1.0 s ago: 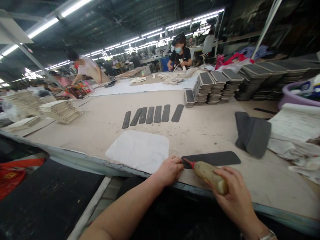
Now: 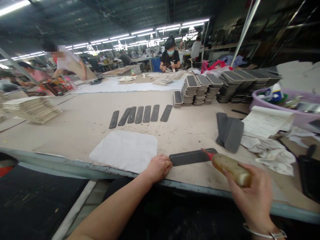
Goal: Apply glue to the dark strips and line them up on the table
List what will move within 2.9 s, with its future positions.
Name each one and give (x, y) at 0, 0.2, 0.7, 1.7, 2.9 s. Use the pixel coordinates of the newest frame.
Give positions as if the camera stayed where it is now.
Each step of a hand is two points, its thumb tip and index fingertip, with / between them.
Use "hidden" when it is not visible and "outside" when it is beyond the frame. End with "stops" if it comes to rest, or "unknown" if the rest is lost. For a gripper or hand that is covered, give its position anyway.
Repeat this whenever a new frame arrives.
glue bottle with red nozzle: (229, 167) (208, 170) (199, 176) (214, 171) (223, 168)
right hand: (226, 172)/(239, 164) (207, 174)/(217, 165) (199, 179)/(205, 170) (215, 175)/(224, 167) (224, 169)/(233, 162)

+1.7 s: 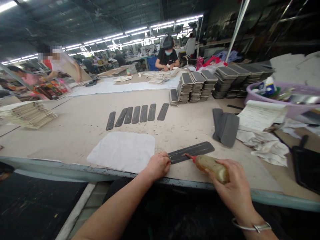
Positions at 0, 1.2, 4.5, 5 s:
glue bottle with red nozzle: (210, 167) (219, 163) (233, 159) (265, 163)
dark rounded strip: (190, 152) (189, 153) hidden (102, 124)
right hand: (211, 170)/(219, 162) (219, 164)/(228, 157) (235, 159)/(247, 155) (274, 163)/(273, 168)

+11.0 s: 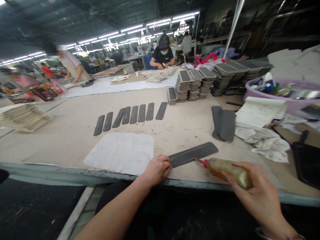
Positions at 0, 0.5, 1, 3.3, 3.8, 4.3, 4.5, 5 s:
glue bottle with red nozzle: (227, 171) (229, 168) (238, 165) hidden hidden hidden (250, 160) (281, 164)
dark rounded strip: (193, 154) (192, 154) (192, 154) (69, 123) (86, 137) (88, 131) stops
left hand: (171, 167)/(171, 170) (171, 166)/(171, 170) (171, 165)/(171, 169) (33, 125)/(36, 127) (84, 144)/(82, 144) (96, 128)/(95, 131) (140, 122)/(139, 123) (234, 139)/(229, 138)
right hand: (228, 174)/(234, 166) (228, 170)/(238, 163) (238, 166)/(249, 160) unknown

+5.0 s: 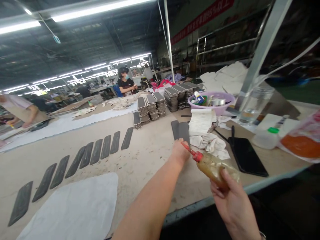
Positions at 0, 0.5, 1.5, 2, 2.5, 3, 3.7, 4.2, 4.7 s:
glue bottle with red nozzle: (215, 169) (216, 170) (156, 208) (150, 212) (165, 203) (150, 212) (187, 175) (160, 203) (157, 214)
dark rounded strip: (184, 134) (183, 135) (156, 185) (155, 185) (159, 189) (155, 184) stops
left hand: (190, 150)/(187, 150) (180, 145)/(181, 147) (134, 213)/(139, 213) (131, 216)/(134, 217) (133, 213)/(135, 216) (134, 212)/(135, 216) stops
right hand: (221, 169)/(223, 171) (223, 171)/(224, 171) (159, 213)/(162, 198) (154, 218)/(153, 206) (168, 209)/(169, 197) (157, 217)/(155, 206) (185, 178)/(193, 168) (160, 208)/(165, 194) (158, 218)/(160, 204)

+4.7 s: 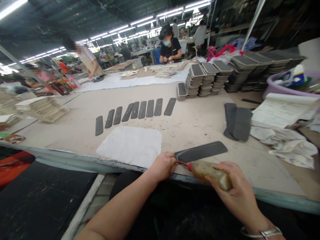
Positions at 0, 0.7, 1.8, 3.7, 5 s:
glue bottle with red nozzle: (210, 173) (242, 167) (246, 155) hidden hidden
dark rounded strip: (201, 152) (199, 150) (197, 150) (196, 149) (85, 135)
left hand: (177, 163)/(176, 166) (177, 162)/(176, 165) (176, 162)/(175, 165) (177, 163)/(176, 165) (83, 147)/(85, 146)
right hand: (210, 176)/(215, 168) (240, 171)/(250, 164) (246, 156)/(259, 151) unknown

